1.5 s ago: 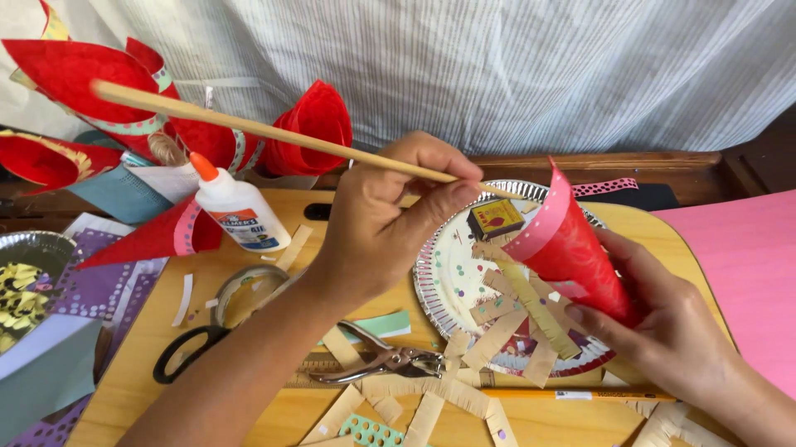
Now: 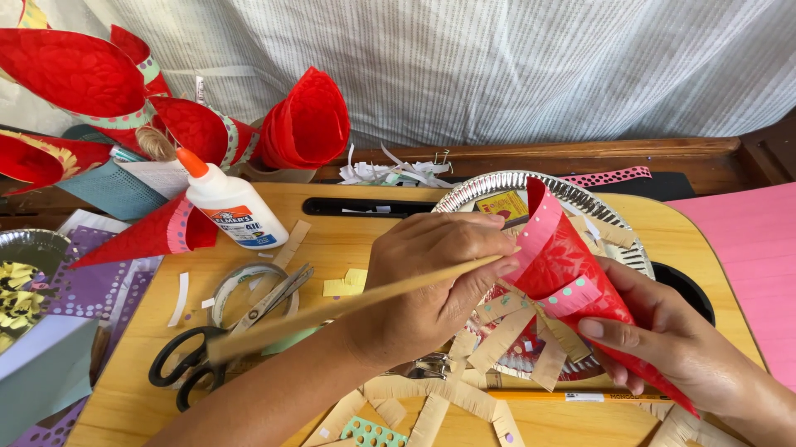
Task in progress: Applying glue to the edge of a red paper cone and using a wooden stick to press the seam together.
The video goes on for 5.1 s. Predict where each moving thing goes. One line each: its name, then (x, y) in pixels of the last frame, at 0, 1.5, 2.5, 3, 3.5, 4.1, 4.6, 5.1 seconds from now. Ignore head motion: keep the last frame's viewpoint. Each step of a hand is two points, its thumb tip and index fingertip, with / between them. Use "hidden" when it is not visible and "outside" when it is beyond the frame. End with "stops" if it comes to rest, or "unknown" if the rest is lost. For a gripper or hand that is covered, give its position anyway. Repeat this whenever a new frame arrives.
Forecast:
long wooden stick: (386, 293) (372, 154) (399, 137) (412, 156) (416, 164) (390, 155) (305, 132) (312, 201)
red paper cone with pink dotted bands: (578, 283) (578, 275) (578, 227) (576, 239) (571, 241) (569, 235) (555, 245) (554, 252)
left hand: (515, 262)/(508, 249) (466, 213)/(463, 201) (442, 217)/(440, 217) (457, 239)/(455, 237) (458, 244)/(459, 240) (448, 223)/(446, 216) (450, 197)/(444, 190) (473, 212)/(466, 204)
right hand: (583, 325)/(558, 277) (584, 319)/(562, 274) (584, 276)/(572, 210) (580, 289)/(569, 220) (584, 283)/(569, 217) (596, 272)/(577, 210) (569, 300)/(577, 214) (566, 306)/(577, 219)

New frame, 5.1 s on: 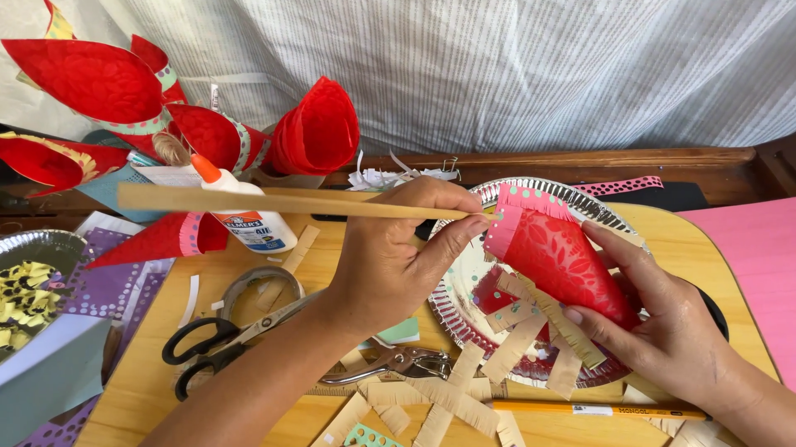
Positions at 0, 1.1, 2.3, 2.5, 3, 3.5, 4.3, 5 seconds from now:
long wooden stick: (323, 207) (344, 256) (325, 214) (318, 209) (307, 169) (357, 141) (431, 165) (395, 149)
red paper cone with pink dotted bands: (562, 261) (556, 263) (556, 266) (555, 266) (557, 263) (568, 245) stops
left hand: (481, 220)/(475, 212) (482, 222)/(477, 217) (474, 218)/(468, 215) (473, 215)/(467, 215) (465, 207)/(464, 211) (467, 217)/(462, 216) (449, 261)/(443, 262) (454, 234)/(447, 233)
right hand: (574, 315)/(586, 228) (572, 319)/(586, 232) (575, 319)/(587, 234) (574, 319)/(586, 234) (574, 315)/(585, 230) (585, 303)/(602, 221) (582, 298)/(599, 212) (581, 301)/(597, 215)

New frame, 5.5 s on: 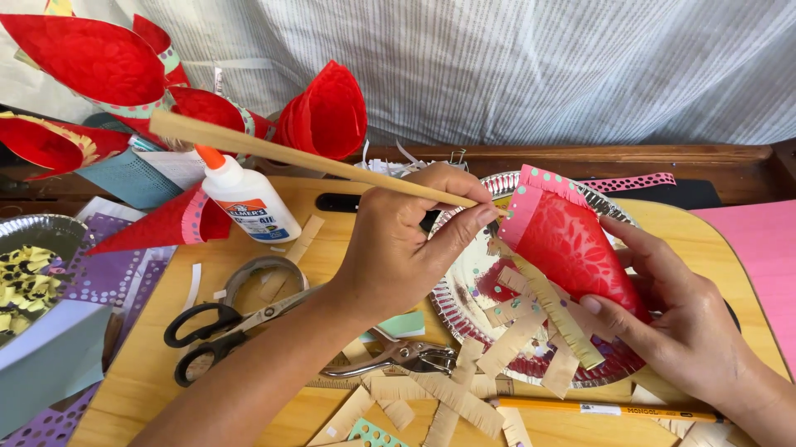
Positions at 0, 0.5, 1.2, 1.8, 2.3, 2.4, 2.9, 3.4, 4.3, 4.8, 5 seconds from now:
long wooden stick: (336, 169) (350, 183) (362, 196) (362, 215) (340, 211) (319, 165) (429, 170) (428, 166) (463, 195) (472, 201) (464, 194)
left hand: (488, 209)/(485, 204) (494, 212)/(489, 207) (493, 215)/(489, 210) (493, 218)/(484, 219) (494, 217)/(485, 217) (492, 211)/(483, 218) (488, 251)/(473, 255) (473, 247)/(468, 250) (501, 283)/(493, 284) stops

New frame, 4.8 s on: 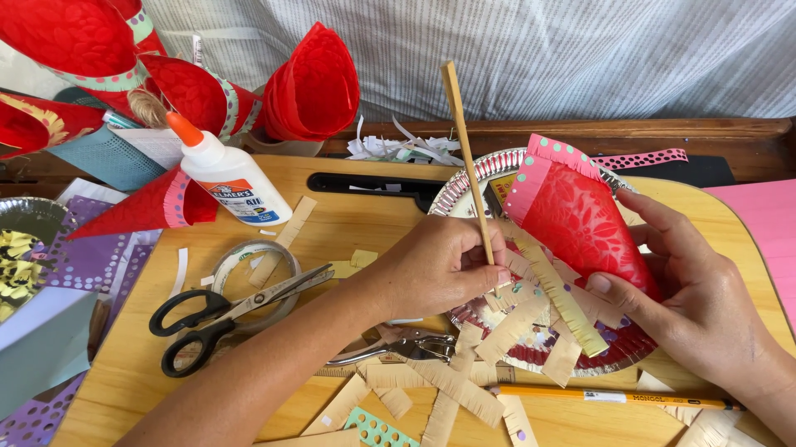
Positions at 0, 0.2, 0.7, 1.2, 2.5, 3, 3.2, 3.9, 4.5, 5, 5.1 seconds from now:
long wooden stick: (474, 180) (466, 173) (340, 168) (361, 208) (352, 207) (415, 167) (448, 195) (466, 222) (349, 199) (367, 214) (367, 214)
left hand: (504, 275)/(498, 275) (504, 269)/(497, 269) (489, 193)/(487, 193) (496, 199)/(493, 199) (494, 198)/(490, 197) (513, 240)/(504, 241) (523, 266)/(517, 270) (529, 285)/(527, 285) (490, 192)/(493, 190) (502, 201)/(501, 195) (502, 201)/(500, 195)
right hand: (597, 286)/(618, 192) (597, 285)/(617, 192) (600, 285)/(619, 195) (597, 287)/(617, 196) (597, 288)/(615, 198) (621, 266)/(623, 193) (621, 264)/(626, 193) (617, 267)/(624, 194) (622, 264)/(618, 197) (619, 269)/(615, 198) (618, 270)/(614, 199)

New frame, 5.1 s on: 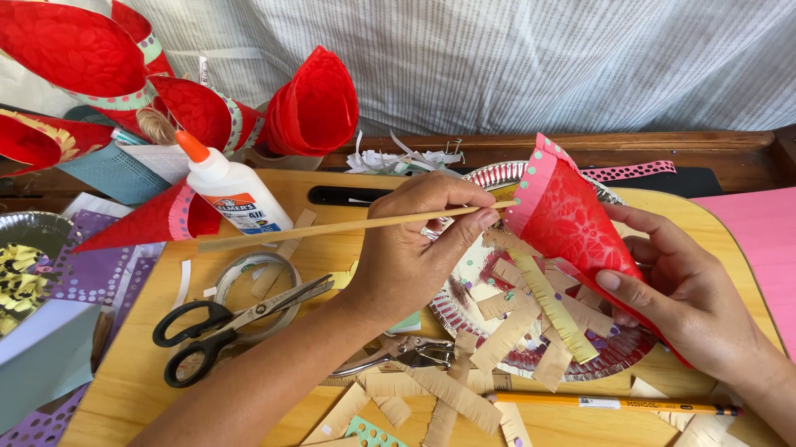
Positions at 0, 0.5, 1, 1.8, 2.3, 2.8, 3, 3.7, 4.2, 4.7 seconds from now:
long wooden stick: (363, 225) (362, 224) (354, 218) (354, 219) (355, 220) (361, 229) (361, 232) (350, 174) (361, 149) (383, 135)
red paper cone with pink dotted bands: (572, 230) (572, 231) (570, 231) (570, 232) (574, 234) (575, 233) (576, 232) (624, 203) (655, 188) (639, 190)
left hand: (492, 211)/(490, 206) (491, 212)/(489, 207) (489, 207)/(489, 206) (488, 208)/(487, 209) (490, 210)/(493, 205) (487, 211)/(490, 202) (485, 210)/(488, 200) (464, 190)/(463, 192) (448, 219)/(447, 212) (441, 189)/(447, 219)
right hand: (608, 278)/(603, 209) (607, 279)/(603, 208) (608, 279)/(602, 208) (608, 280)/(599, 210) (613, 280)/(599, 215) (615, 280)/(599, 216) (616, 279)/(602, 215) (668, 254)/(629, 203) (694, 232)/(626, 228) (672, 232)/(617, 234)

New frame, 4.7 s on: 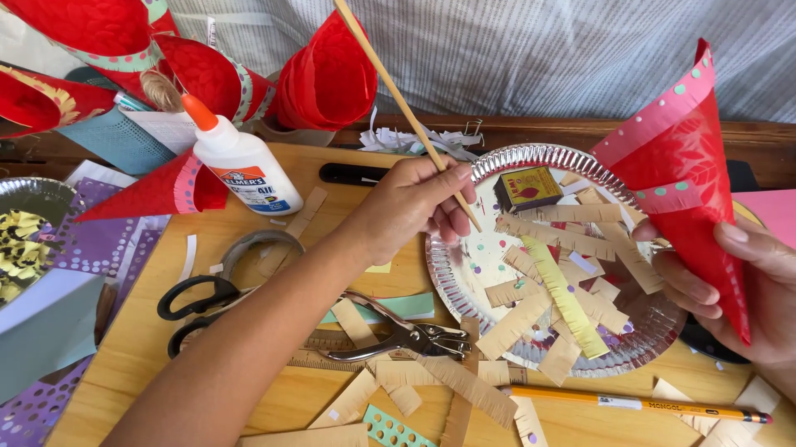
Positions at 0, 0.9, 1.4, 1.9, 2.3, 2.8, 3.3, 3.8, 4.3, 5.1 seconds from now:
long wooden stick: (407, 109) (352, 146) (388, 263) (386, 263) (358, 226) (448, 122) (464, 135) (467, 144) (418, 106) (286, 76)
red paper cone with pink dotted bands: (682, 180) (644, 182) (594, 149) (603, 152) (641, 144) (614, 146) (584, 163) (580, 165) (572, 171) (543, 200)
left hand: (466, 171)/(470, 203) (467, 163)/(480, 166) (445, 242)/(459, 228) (475, 228)/(472, 225) (487, 230)/(487, 225) (487, 222)/(495, 229) (492, 244)/(491, 239) (495, 246)/(491, 243) (491, 216)/(489, 212) (471, 129)/(466, 133)
right hand: (717, 227)/(651, 227) (705, 221)/(641, 217) (596, 226)/(562, 187) (562, 229)/(565, 226) (582, 235)/(580, 223) (610, 203)/(579, 195) (590, 211)/(565, 214) (589, 210)/(569, 213) (588, 216)/(560, 217) (568, 246)/(545, 235)

